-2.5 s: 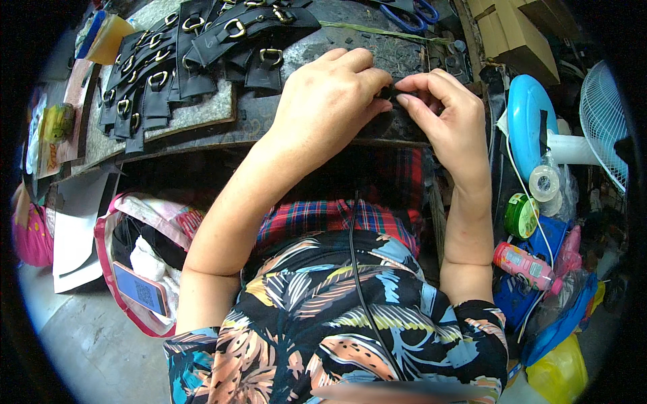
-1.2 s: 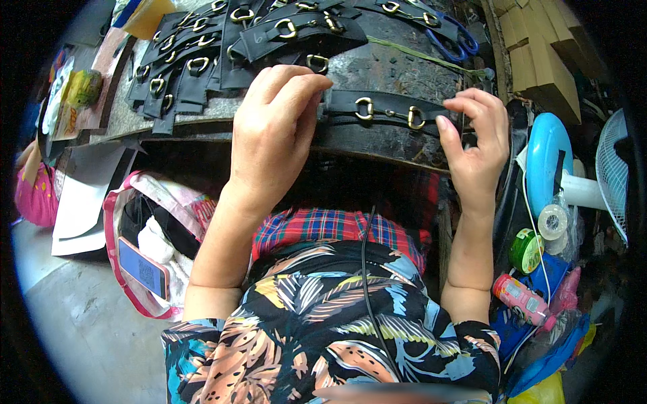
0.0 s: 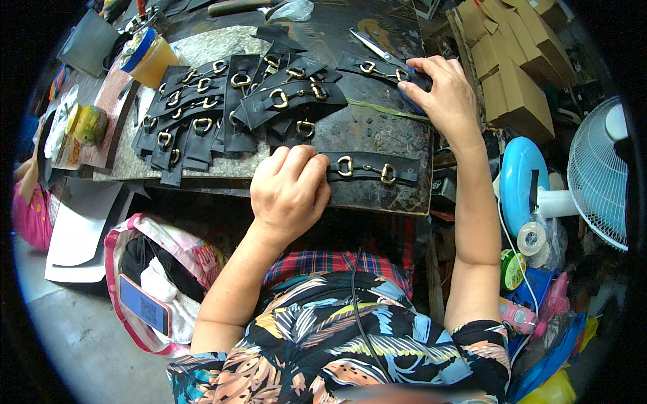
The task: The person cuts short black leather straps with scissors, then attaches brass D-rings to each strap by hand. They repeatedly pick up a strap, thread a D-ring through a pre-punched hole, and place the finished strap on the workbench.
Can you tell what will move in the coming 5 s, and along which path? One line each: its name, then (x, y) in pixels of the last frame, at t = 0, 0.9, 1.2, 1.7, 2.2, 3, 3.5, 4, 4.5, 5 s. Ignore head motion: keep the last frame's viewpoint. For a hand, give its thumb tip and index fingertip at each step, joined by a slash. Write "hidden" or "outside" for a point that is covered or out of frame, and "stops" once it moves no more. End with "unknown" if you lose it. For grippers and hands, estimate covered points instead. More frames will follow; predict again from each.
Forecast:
black leather strip with attached brass rings: (382, 71) (384, 141) (384, 135) stops
linked pair of brass D-rings: (367, 169) (367, 169) (367, 169) (367, 168) (368, 162) (371, 164) (373, 162) (375, 160) (376, 163) (364, 150)
short narrow black leather strap: (405, 179) (405, 179) (405, 179) (405, 179) (404, 180) (406, 181) (363, 152) (372, 124) (370, 135) (380, 133)
short narrow black leather strap: (334, 170) (334, 170) (334, 170) (329, 167) (332, 167) (333, 171) (360, 185) (387, 200) (385, 200) (365, 185)
left hand: (319, 175)/(323, 161) (319, 176)/(322, 165) (318, 170)/(322, 159) (307, 170)/(315, 149) (315, 172)/(316, 157) (315, 170)/(315, 161) (358, 144)/(359, 133) (364, 118)/(366, 117) (361, 105)/(364, 112) (365, 114)/(376, 113)
right hand: (403, 84)/(411, 65) (407, 148)/(404, 133) (428, 143)/(426, 136) (428, 167)/(431, 160) (410, 170)/(422, 165) (408, 178)/(415, 170) (366, 156)/(369, 145) (372, 129)/(374, 120) (379, 133)/(381, 129) (389, 123)/(389, 118)

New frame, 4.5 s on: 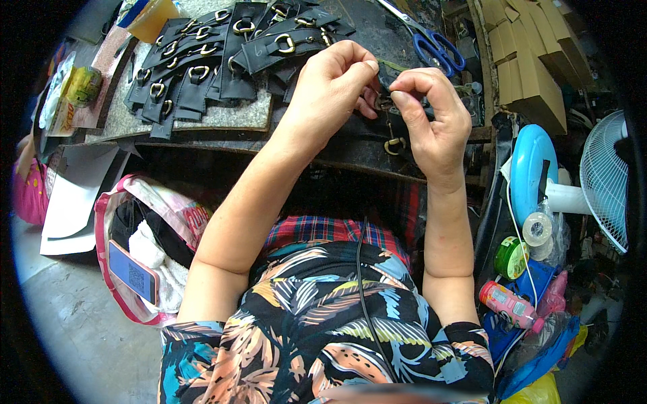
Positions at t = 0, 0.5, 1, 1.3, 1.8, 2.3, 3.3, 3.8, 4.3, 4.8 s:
linked pair of brass D-rings: (388, 123) (376, 108) (378, 103) (372, 105) (356, 100) (359, 102) (352, 99) stops
short narrow black leather strap: (385, 88) (397, 87) (397, 90) (400, 116) (414, 138) (413, 146) stops
short narrow black leather strap: (395, 164) (374, 146) (378, 141) (383, 136) (393, 119) stops
yellow glue jar with blue lid: (149, 16) (149, 16) (149, 16) (149, 16) (149, 16) (149, 16) (149, 16) outside (407, 34) (393, 23)
left hand: (376, 60)/(378, 68) (381, 68)/(392, 70) (381, 98)/(386, 58) (374, 86)/(381, 52) (336, 103)/(340, 87) (340, 117)/(344, 104) (152, 13)/outside unknown
right hand: (394, 90)/(397, 85) (405, 81)/(406, 76) (407, 91)/(410, 84) (410, 133)/(413, 126) (422, 148)/(424, 140) (419, 117)/(424, 108) (436, 100)/(444, 98) (439, 58)/(445, 37) (382, 62)/(411, 18) (450, 29)/(421, 5)

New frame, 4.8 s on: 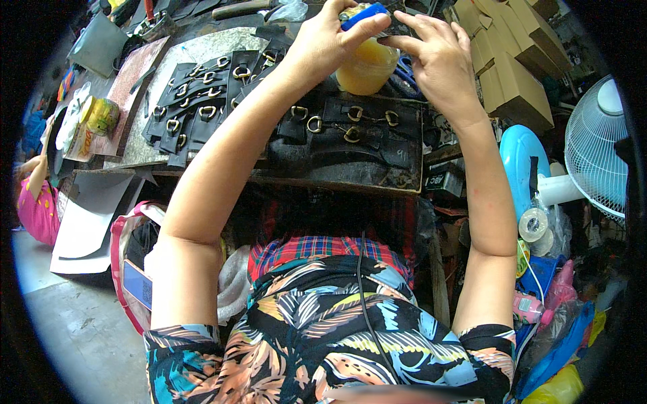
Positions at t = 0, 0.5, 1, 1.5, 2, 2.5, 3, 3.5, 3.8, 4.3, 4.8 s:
yellow glue jar with blue lid: (366, 55) (368, 56) (371, 62) (380, 56) (382, 53) (381, 57) (348, 28) (157, 68) stops
left hand: (377, 22)/(350, 11) (385, 32)/(359, 13) (386, 66)/(374, 16) (383, 70)/(398, 34) (385, 72)/(404, 38) (379, 77)/(397, 30) (360, 43)/outside (167, 52)/(144, 26) (163, 42)/(124, 28) (377, 169)/(387, 154) (387, 191)/(389, 179)
right hand: (415, 51)/(386, 35) (421, 47)/(394, 41) (431, 66)/(404, 54) (420, 43)/(415, 19) (415, 38)/(400, 22) (400, 35)/(396, 12) (427, 38)/(437, 17) (448, 145)/(476, 107) (408, 152)/(425, 106) (403, 173)/(421, 132) (422, 185)/(430, 160)

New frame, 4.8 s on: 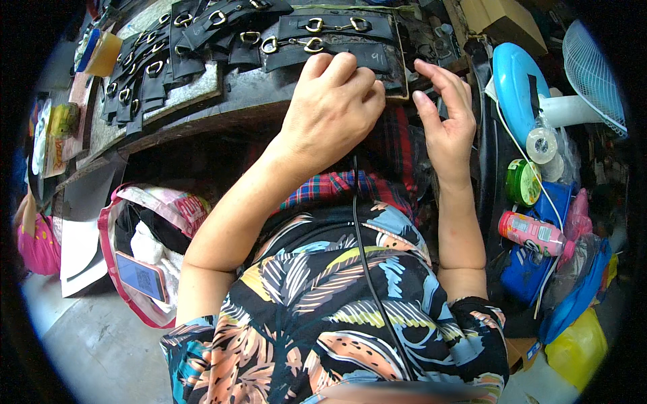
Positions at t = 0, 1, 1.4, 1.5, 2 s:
short narrow black leather strap: (359, 81) (339, 95) (362, 96) (363, 95) (343, 81)
left hand: (368, 105)/(369, 91) (333, 102)/(330, 95) (336, 108)/(334, 103) (336, 108)/(334, 104) (307, 93)/(308, 83)
right hand: (410, 95)/(413, 64) (347, 124)/(345, 89) (384, 114)/(387, 89) (385, 114)/(390, 87) (385, 106)/(393, 82)

